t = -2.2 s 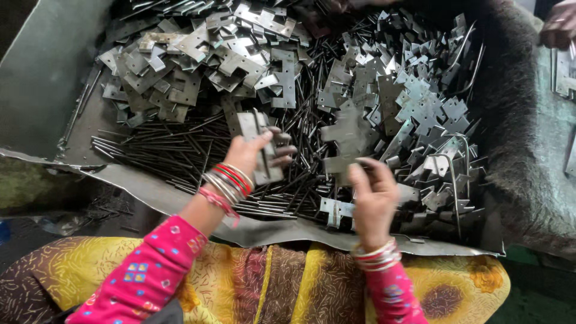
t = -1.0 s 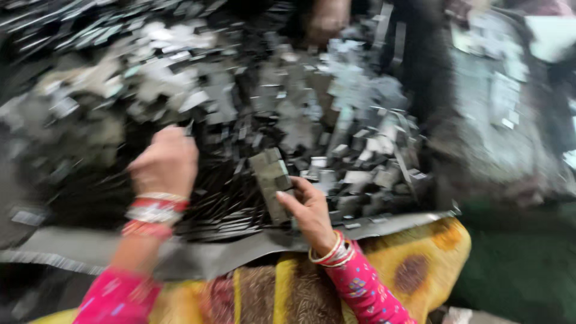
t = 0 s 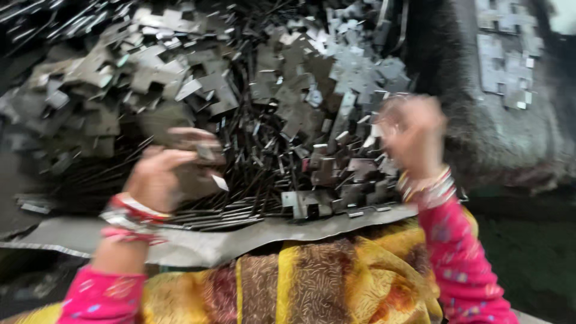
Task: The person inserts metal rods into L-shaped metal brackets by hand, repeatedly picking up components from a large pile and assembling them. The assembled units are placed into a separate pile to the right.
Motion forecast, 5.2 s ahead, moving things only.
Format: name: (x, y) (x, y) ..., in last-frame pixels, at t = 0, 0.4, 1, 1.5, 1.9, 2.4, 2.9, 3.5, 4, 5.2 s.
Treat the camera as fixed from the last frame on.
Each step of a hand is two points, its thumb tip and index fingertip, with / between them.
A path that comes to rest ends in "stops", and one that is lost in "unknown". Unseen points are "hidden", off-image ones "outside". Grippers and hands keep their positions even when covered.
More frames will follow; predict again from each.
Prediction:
notched steel hinge leaf: (193, 162) (165, 146) (199, 155) (192, 165) (210, 179) (266, 177) (268, 178) (487, 86) stops
notched steel hinge leaf: hidden hidden (288, 155) (283, 132) (218, 183) (269, 180) (271, 181) (489, 89) stops
notched steel hinge leaf: hidden hidden hidden hidden hidden hidden hidden (111, 109) (233, 164) (223, 180)
left hand: (193, 157)/(211, 146) (193, 152)/(184, 151) (199, 171)/(193, 161) (202, 151)/(209, 141) (197, 151)/(224, 149) (208, 115)/(183, 88) (225, 150)/(224, 141) (91, 131)/(111, 133) (211, 180)/(220, 163) (231, 188)/(227, 183)
right hand: (386, 121)/(391, 116) (280, 199)/(286, 192) (305, 173)/(310, 161) (303, 161)/(307, 154) (243, 210)/(243, 185) (278, 189)/(277, 174) (280, 190)/(281, 175) (491, 91)/(503, 85) (395, 128)/(407, 121) (307, 189)/(322, 185)

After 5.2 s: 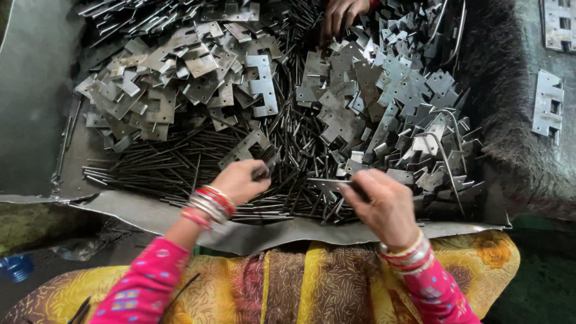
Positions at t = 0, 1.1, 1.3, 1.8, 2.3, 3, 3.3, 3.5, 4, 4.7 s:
notched steel hinge leaf: (265, 169) (281, 181) (301, 179) outside outside (559, 110) (559, 110) (559, 110) (559, 110) hidden
notched steel hinge leaf: (333, 187) (285, 187) (304, 182) outside outside (560, 112) (560, 112) (560, 112) (560, 112) hidden
notched steel hinge leaf: (245, 149) (245, 149) (254, 141) (258, 153) (232, 140) (247, 147) (275, 173) (273, 169) (214, 137) (271, 171)
notched steel hinge leaf: hidden hidden hidden hidden hidden hidden hidden (348, 187) (348, 167) (345, 169)
thin steel hinge pin: hidden hidden hidden hidden hidden hidden hidden hidden (237, 133) (287, 151)
left hand: (268, 179)/(264, 174) (273, 150)/(287, 155) (251, 143)/(240, 130) (255, 157)/(246, 150) (242, 146)/(255, 122) (252, 159)/(243, 155) (262, 180)/(261, 175) (266, 183)/(262, 175) (234, 140)/(240, 137) (283, 175)/(285, 167)
right hand: (344, 188)/(359, 187) (298, 198)/(294, 185) (315, 194)/(313, 180) outside (552, 117)/(571, 112) (339, 168)/(351, 156) (334, 198)/(343, 178) (350, 200)/(345, 179) (357, 161)/(358, 148) (353, 145)/(359, 140)

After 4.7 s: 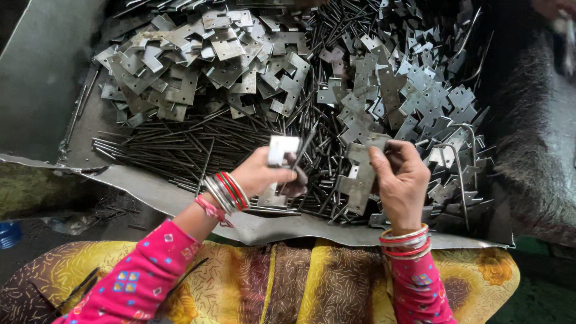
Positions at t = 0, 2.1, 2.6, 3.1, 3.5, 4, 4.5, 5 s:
notched steel hinge leaf: (281, 167) outside outside outside outside outside outside hidden
notched steel hinge leaf: (362, 173) outside outside outside outside outside outside hidden
notched steel hinge leaf: hidden (314, 135) (308, 195) (243, 126) (284, 160) (239, 123) (285, 164) (295, 174)
notched steel hinge leaf: hidden hidden hidden hidden (341, 151) (361, 178) (290, 168) (297, 179)
long U-shaped wire tool: (460, 183) hidden (538, 290) (338, 121) outside hidden hidden hidden
left hand: (297, 172)/(299, 164) (310, 133)/(309, 124) (315, 206)/(317, 189) (264, 133)/(260, 134) (277, 167)/(274, 162) (256, 131)/(250, 124) (273, 139)/(295, 151) (290, 151)/(305, 164)
right hand: (372, 150)/(379, 146) (436, 151)/(429, 144) (335, 186)/(338, 163) (355, 146)/(366, 130) (347, 161)/(354, 151) (376, 181)/(372, 174) (301, 182)/(308, 156) (307, 196)/(305, 180)

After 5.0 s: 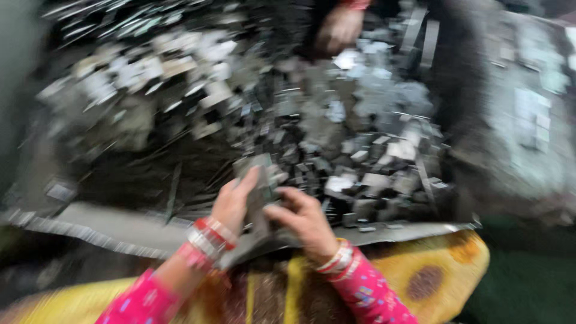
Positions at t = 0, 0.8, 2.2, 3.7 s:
left hand: (250, 169)/(268, 178) (271, 218)/(267, 204) (250, 182)/(246, 159) (221, 156)/(223, 160)
right hand: (272, 210)/(269, 194) (504, 101)/(524, 96) (278, 195)/(274, 182) (217, 104)/(225, 106)

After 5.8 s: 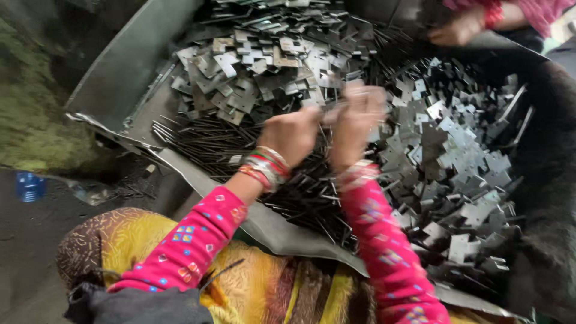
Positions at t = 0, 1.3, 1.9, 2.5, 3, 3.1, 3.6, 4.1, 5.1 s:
long U-shaped wire tool: hidden (481, 234) (310, 100) (243, 48) (309, 154) (316, 141) (321, 91) (351, 159) (413, 209)
left hand: (318, 119)/(316, 120) (412, 228)/(452, 196) (290, 137)/(290, 97) (221, 82)/(206, 63) (231, 98)/(218, 81) (236, 103)/(223, 87) (255, 169)/(249, 148) (251, 155)/(245, 142) (280, 142)/(282, 131)
right hand: (350, 97)/(354, 91) (479, 236)/(497, 211) (330, 133)/(337, 100) (262, 78)/(270, 43) (341, 188)/(338, 153) (349, 180)/(348, 142) (333, 122)/(344, 97) (366, 205)/(375, 164) (400, 254)/(429, 224)

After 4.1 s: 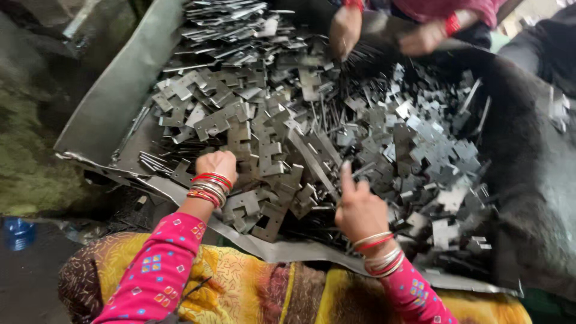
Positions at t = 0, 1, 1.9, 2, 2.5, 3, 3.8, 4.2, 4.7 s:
long U-shaped wire tool: (319, 162) (388, 200) (464, 166) stops
notched steel hinge leaf: hidden hidden (213, 148) (237, 158) (313, 189) (319, 202) (292, 188) (297, 189) (354, 185)
notched steel hinge leaf: hidden hidden hidden hidden hidden (401, 210) (334, 173) (303, 196) (357, 188)
left hand: (232, 172)/(225, 161) (255, 156)/(254, 145) (211, 116)/(205, 118) (238, 134)/(238, 134) (312, 196)/(304, 190) (311, 200)/(309, 198) (298, 169)/(310, 173) (295, 163)/(314, 171) (268, 188)/(255, 182)
right hand: (345, 203)/(346, 163) (387, 245)/(409, 212) (375, 181)/(388, 168) (385, 174)/(396, 168) (440, 202)/(445, 204) (392, 215)/(414, 202) (334, 197)/(343, 191) (326, 204)/(328, 191) (361, 198)/(362, 185)

